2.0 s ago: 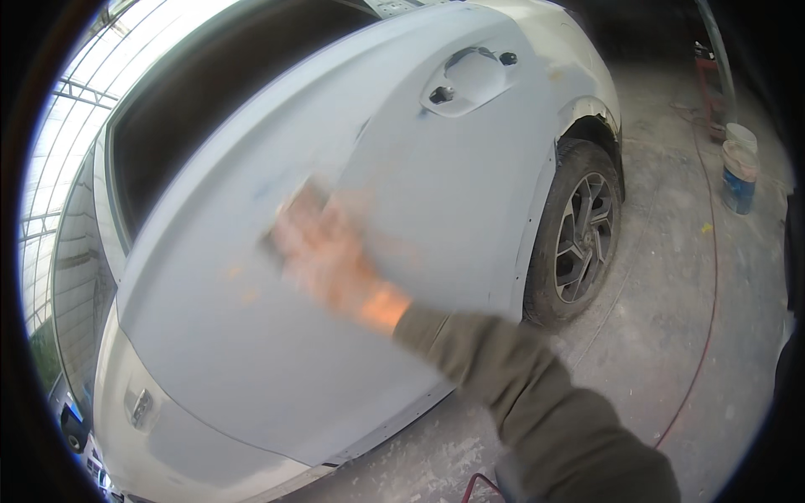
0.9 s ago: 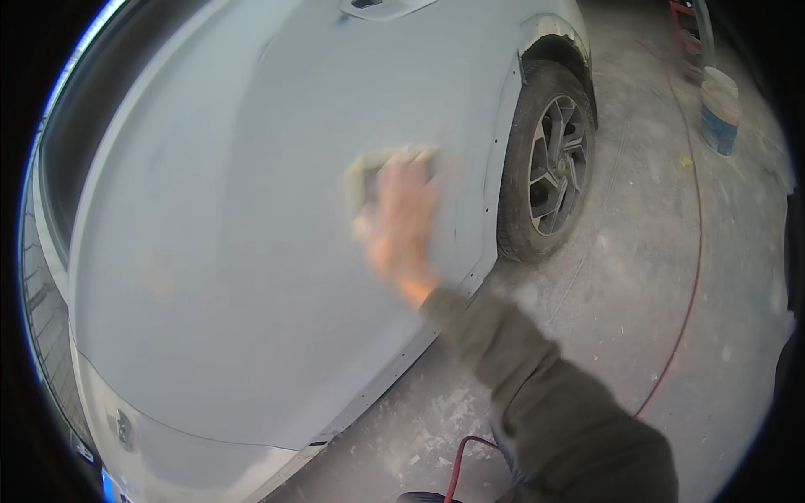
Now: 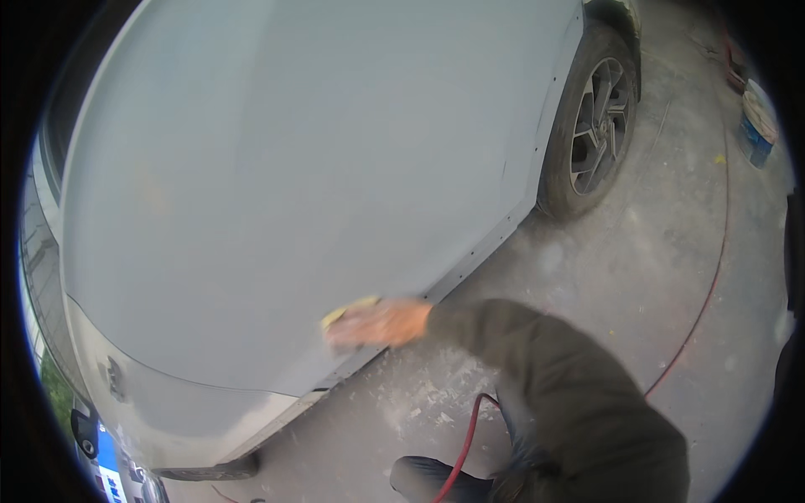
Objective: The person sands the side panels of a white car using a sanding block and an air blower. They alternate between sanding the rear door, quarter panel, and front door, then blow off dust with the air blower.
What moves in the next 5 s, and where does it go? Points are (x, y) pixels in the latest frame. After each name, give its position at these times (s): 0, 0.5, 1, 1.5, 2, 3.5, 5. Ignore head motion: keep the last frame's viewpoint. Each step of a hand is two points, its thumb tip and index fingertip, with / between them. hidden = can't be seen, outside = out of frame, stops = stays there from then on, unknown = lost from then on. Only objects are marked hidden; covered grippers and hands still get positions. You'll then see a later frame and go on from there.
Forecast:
yellow and gray sanding sponge: (352, 316) (333, 351) (467, 229) (455, 261) (344, 369) (321, 358) (324, 363)
right hand: (367, 329)/(337, 333) (348, 367)/(316, 367) (461, 248)/(465, 216) (455, 257)/(468, 251) (352, 354)/(343, 353) (354, 365)/(327, 371) (345, 363)/(332, 368)

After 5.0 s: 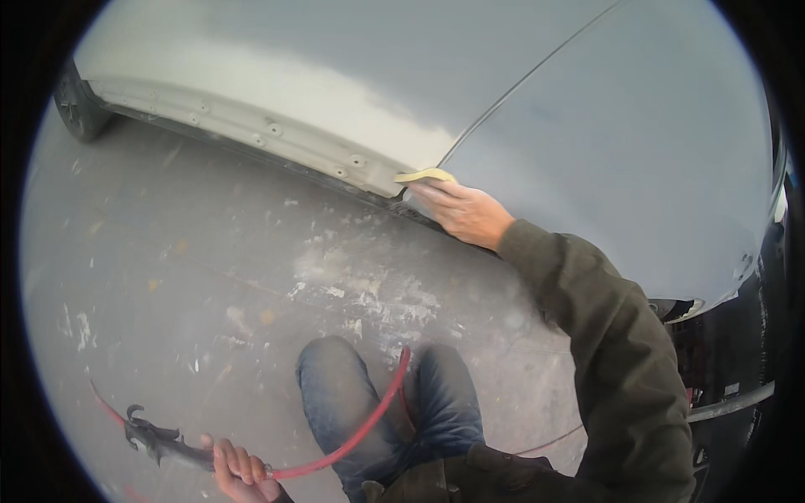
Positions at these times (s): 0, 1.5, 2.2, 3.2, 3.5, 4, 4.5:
yellow and gray sanding sponge: (425, 181) (685, 201) (709, 236) (658, 276) (704, 294) (702, 299) (610, 287)
left hand: (209, 450)/(211, 449) (287, 406)/(300, 440) (570, 377)/(568, 382) (602, 343)/(603, 351) (594, 352)/(593, 361) (592, 363)/(592, 373) (597, 366)/(597, 369)
right hand: (450, 213)/(426, 196) (656, 207)/(682, 203) (682, 254)/(710, 245) (650, 267)/(672, 270) (704, 284)/(705, 299) (699, 297)/(700, 300) (601, 288)/(614, 287)

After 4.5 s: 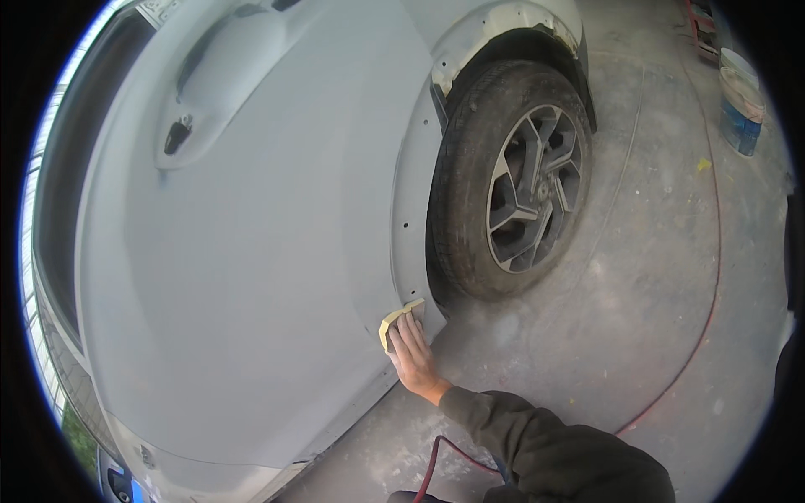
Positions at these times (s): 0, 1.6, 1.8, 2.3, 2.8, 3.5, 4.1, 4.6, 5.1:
yellow and gray sanding sponge: (401, 323) (188, 115) (152, 127) outside outside outside (164, 66) outside (117, 355)
left hand: outside outside (315, 502)/(314, 501) (321, 501)/(319, 500) (319, 499)/(317, 497) (321, 497)/(318, 495) outside outside outside
right hand: (390, 353)/(394, 328) (199, 138)/(187, 114) (182, 164)/(146, 141) outside (300, 5)/outside (359, 29)/outside (165, 127)/(151, 81) (200, 20)/outside (149, 387)/(117, 366)

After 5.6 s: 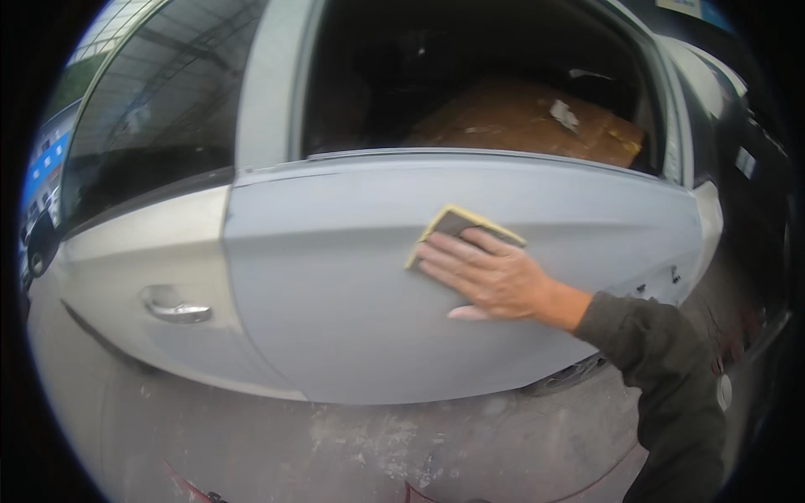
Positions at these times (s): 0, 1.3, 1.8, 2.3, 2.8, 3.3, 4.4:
yellow and gray sanding sponge: (460, 244) (604, 238) (288, 214) (498, 190) (659, 204) (687, 206) (689, 215)
air blow gun with red hose: (214, 498) (143, 480) hidden (124, 437) hidden hidden hidden
left hand: outside outside outside outside (297, 481)/(287, 486) (426, 422)/(406, 414) (545, 376)/(538, 389)
right hand: (451, 316)/(426, 260) (589, 284)/(576, 254) (278, 260)/(254, 221) (483, 246)/(464, 190) (636, 216)/(652, 193) (671, 216)/(683, 194) (672, 216)/(686, 205)

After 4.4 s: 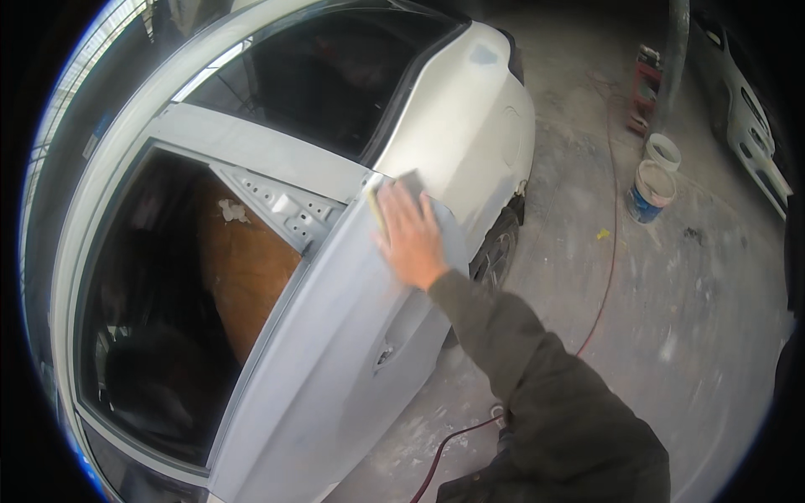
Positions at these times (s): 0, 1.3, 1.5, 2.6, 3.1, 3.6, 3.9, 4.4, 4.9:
yellow and gray sanding sponge: (396, 200) (454, 233) (403, 285) (339, 366) (368, 309) (289, 433) (298, 408) (234, 488) (312, 356)
right hand: (370, 239)/(380, 198) (434, 253)/(458, 226) (394, 311)/(399, 275) (326, 382)/(327, 362) (358, 331)/(353, 306) (302, 445)/(284, 440) (313, 423)/(292, 426) (254, 496)/(242, 497) (337, 366)/(309, 377)

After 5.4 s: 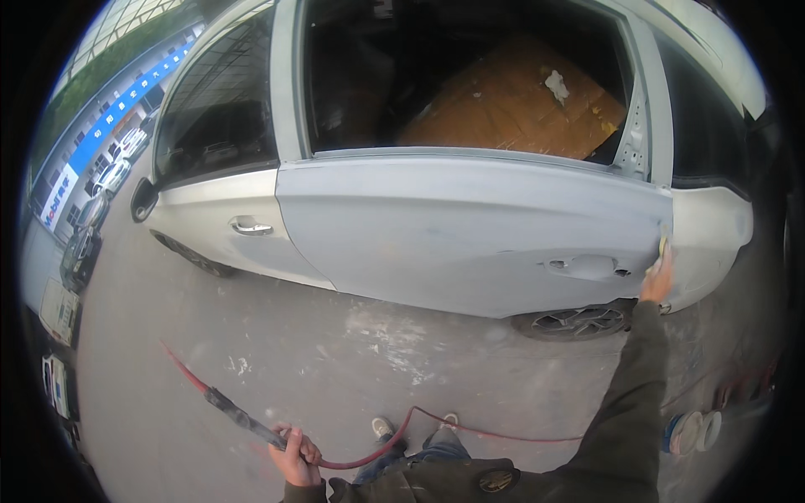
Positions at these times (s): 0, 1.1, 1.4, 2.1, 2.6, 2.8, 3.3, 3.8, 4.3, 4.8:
yellow and gray sanding sponge: (663, 244) (364, 448) (345, 433) (319, 449) outside outside (312, 499) (306, 501) (313, 489) (322, 444)
air blow gun with red hose: (229, 407) (376, 408) (405, 355) (619, 285) (340, 261) (337, 299) (553, 358) (435, 362) (461, 362) (630, 341)
left hand: (295, 429)/(286, 425) (357, 440)/(390, 453) (331, 438)/(349, 430) (303, 454)/(319, 445) outside outside (299, 502)/(315, 493) outside/(304, 495) (298, 493)/(313, 483) (306, 445)/(326, 439)
right hand: (656, 260)/(663, 245) (354, 422)/(351, 418) (389, 358)/(397, 372) (600, 294)/(603, 308) (331, 273)/(342, 281) (327, 311)/(337, 318) (542, 362)/(543, 372) (425, 372)/(438, 375) (452, 368)/(464, 370) (613, 344)/(611, 353)

